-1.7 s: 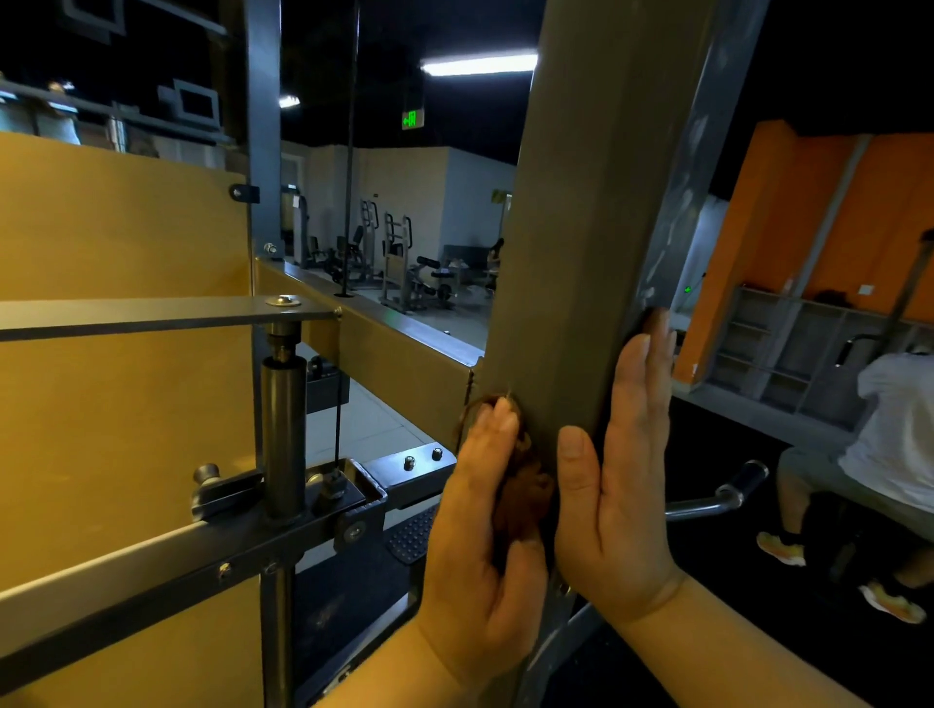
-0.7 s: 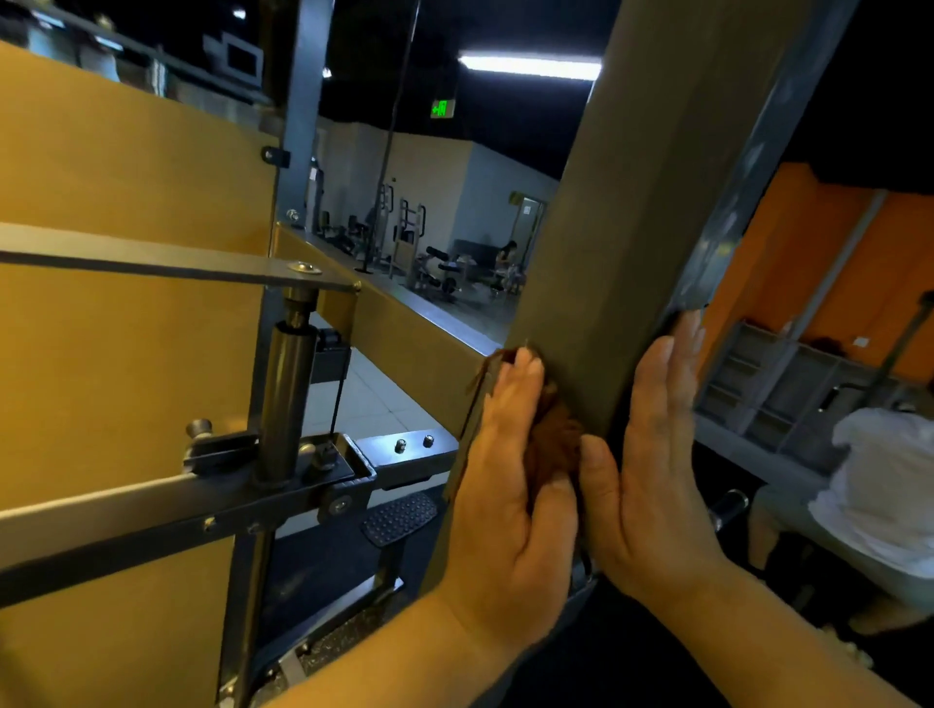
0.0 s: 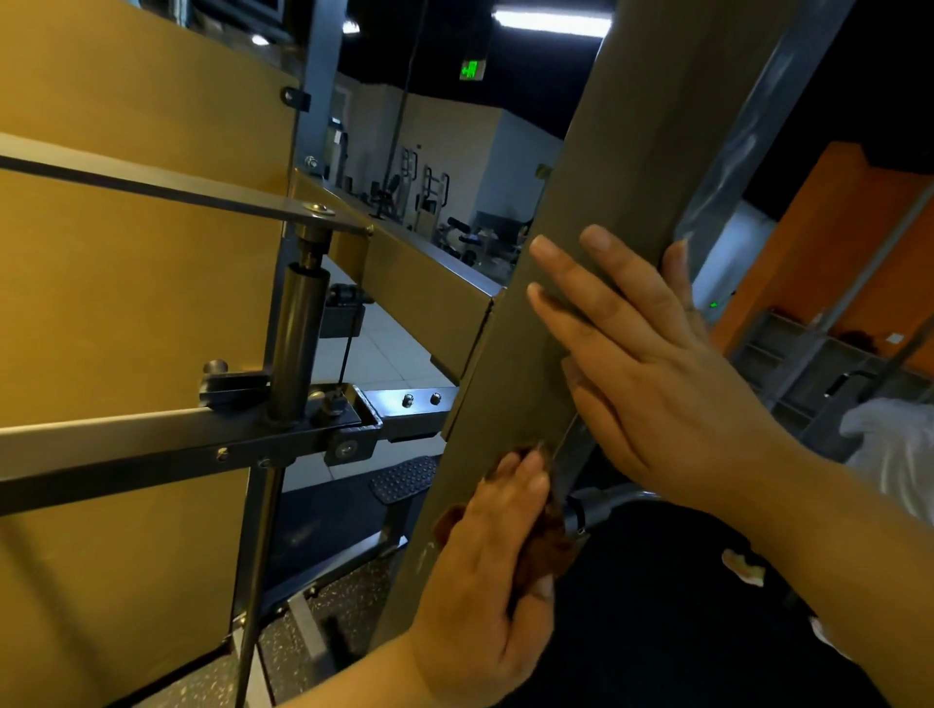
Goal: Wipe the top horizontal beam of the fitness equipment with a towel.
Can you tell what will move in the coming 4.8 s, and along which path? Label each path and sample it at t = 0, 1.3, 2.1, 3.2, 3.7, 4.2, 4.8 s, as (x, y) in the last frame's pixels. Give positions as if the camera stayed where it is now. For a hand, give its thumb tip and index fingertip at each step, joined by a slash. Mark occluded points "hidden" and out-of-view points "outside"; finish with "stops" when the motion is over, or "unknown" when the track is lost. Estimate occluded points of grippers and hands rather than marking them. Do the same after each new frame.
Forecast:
small brown towel: (540, 537) (453, 525) (435, 577) (407, 548) (405, 536) (397, 577) (434, 561)
left hand: (540, 558)/(529, 461) (473, 529)/(433, 475) (440, 589)/(411, 531) (409, 551)/(384, 521) (410, 538)/(394, 521) (410, 584)/(384, 552) (445, 576)/(414, 517)
right hand: (569, 348)/(546, 266) (512, 440)/(508, 367) (491, 481)/(483, 409) (477, 484)/(478, 410) stops

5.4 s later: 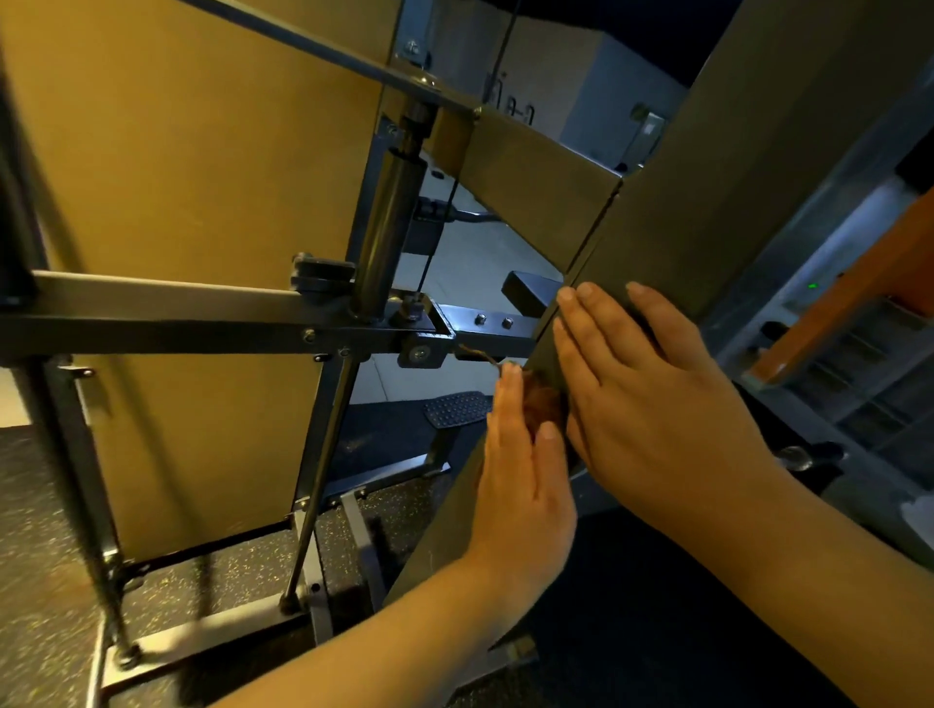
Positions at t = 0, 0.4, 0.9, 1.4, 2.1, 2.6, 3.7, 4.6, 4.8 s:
small brown towel: (540, 403) (472, 452) (470, 459) (456, 468) (504, 486) (487, 485) (492, 458) (475, 459) (521, 439)
left hand: (549, 423)/(511, 363) (475, 457)/(446, 428) (471, 461)/(448, 434) (456, 470)/(431, 447) (506, 493)/(498, 448) (491, 500)/(473, 456) (503, 463)/(480, 422) (481, 465)/(457, 429) (530, 455)/(508, 406)
right hand: (561, 387)/(574, 305) (568, 389)/(575, 319) (560, 417)/(572, 367) (554, 415)/(558, 356) (556, 409)/(558, 354) (547, 439)/(552, 374) (490, 447)/(487, 382) (564, 388)/(574, 330) (560, 390)/(555, 323)

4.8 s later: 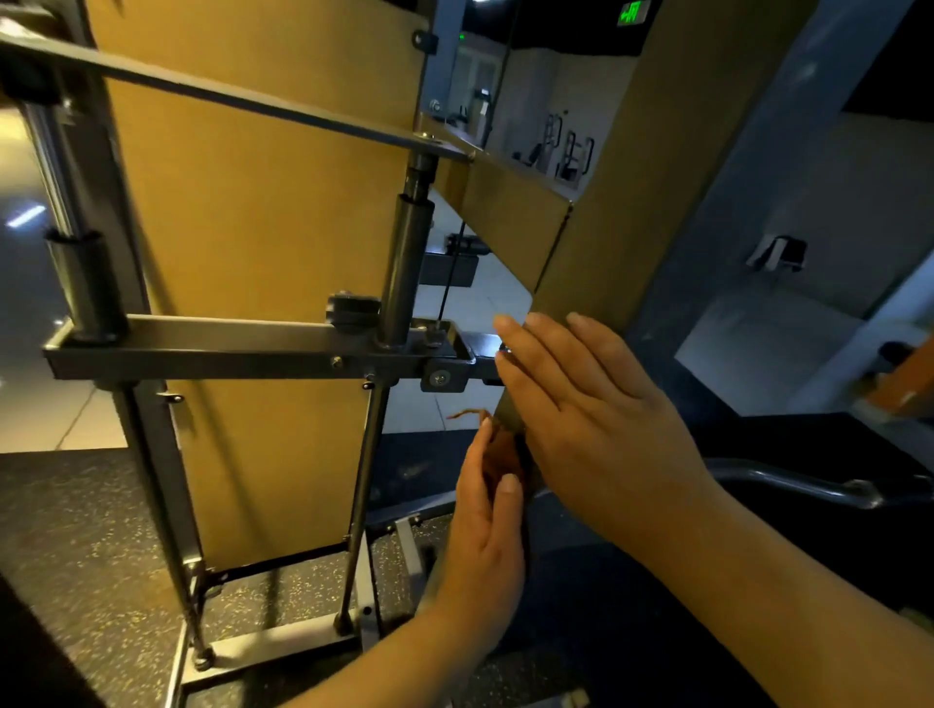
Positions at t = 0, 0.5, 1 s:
small brown towel: (501, 455) (527, 433) (532, 419)
left hand: (508, 471)/(490, 423) (534, 459)/(522, 384) (534, 433)/(531, 360)
right hand: (523, 405)/(516, 341) (564, 412)/(620, 332) (558, 421)/(624, 368)

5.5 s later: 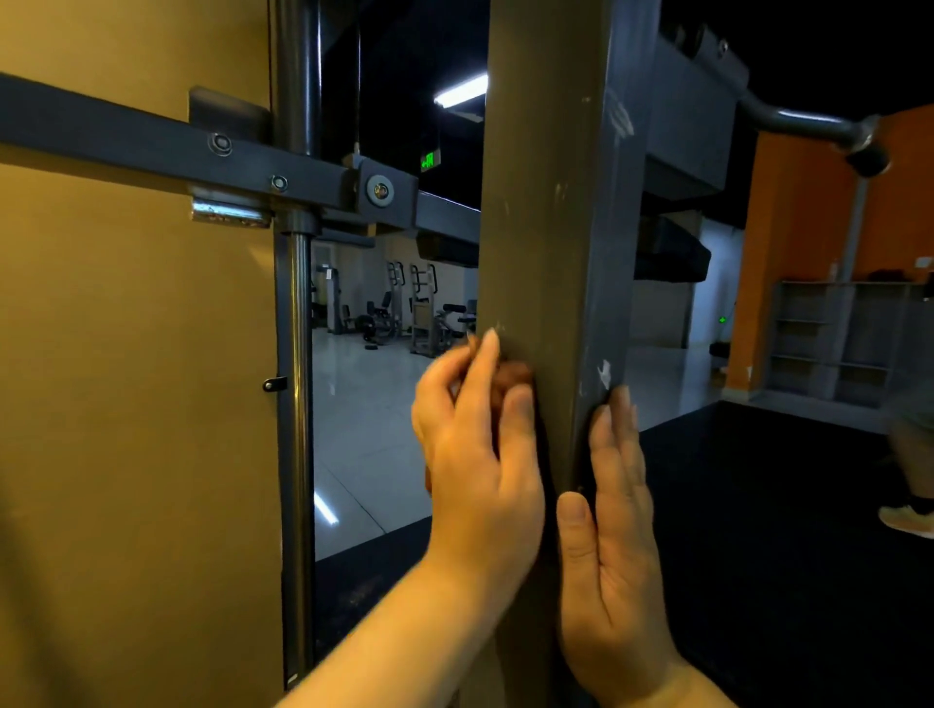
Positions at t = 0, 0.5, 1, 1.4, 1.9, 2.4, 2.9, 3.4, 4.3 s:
small brown towel: hidden hidden (504, 659) (508, 603) (513, 587) (500, 668) (493, 685) (513, 680) (512, 587)

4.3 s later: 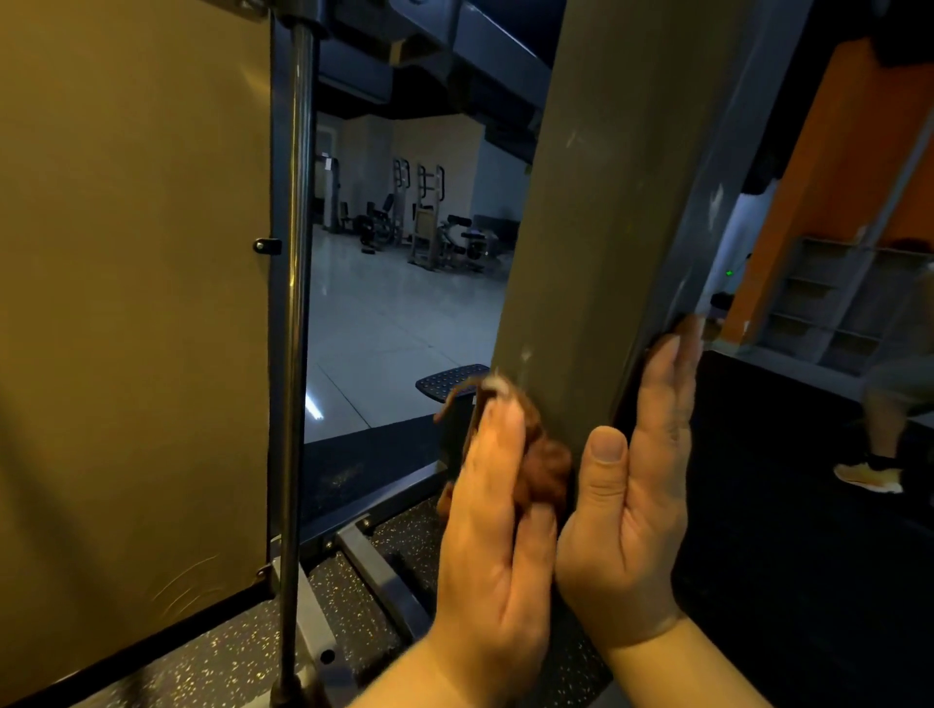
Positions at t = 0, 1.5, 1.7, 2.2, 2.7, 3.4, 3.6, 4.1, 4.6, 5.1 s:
small brown towel: (536, 460) (552, 321) (521, 437) (514, 459) (524, 496) (528, 426) (534, 408) (534, 421) (515, 409) (531, 458)
left hand: (539, 495)/(509, 403) (552, 356)/(516, 277) (524, 461)/(489, 377) (524, 487)/(480, 397) (535, 532)/(492, 433) (536, 451)/(492, 364) (542, 438)/(493, 356) (545, 458)/(497, 372) (530, 449)/(483, 367) (542, 492)/(501, 406)
right hand: (614, 420)/(667, 344) (616, 334)/(691, 244) (621, 343)/(692, 256) (621, 346)/(689, 260) (623, 349)/(688, 262) (624, 348)/(687, 263) stops

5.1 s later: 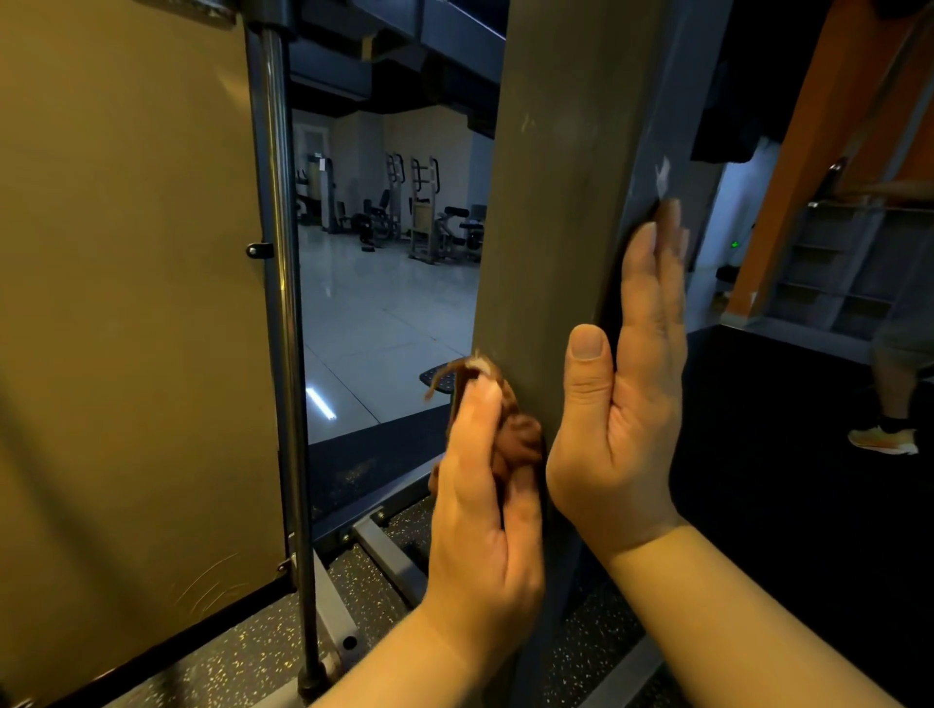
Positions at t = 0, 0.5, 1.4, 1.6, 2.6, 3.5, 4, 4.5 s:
small brown towel: (512, 435) (509, 490) (499, 430) (476, 388) (511, 427) (508, 339) (508, 372) (465, 390)
left hand: (524, 466)/(482, 388) (521, 508)/(485, 430) (513, 450)/(476, 390) (493, 401)/(460, 355) (519, 451)/(491, 389) (517, 370)/(490, 296) (523, 408)/(486, 331) (479, 404)/(438, 347)

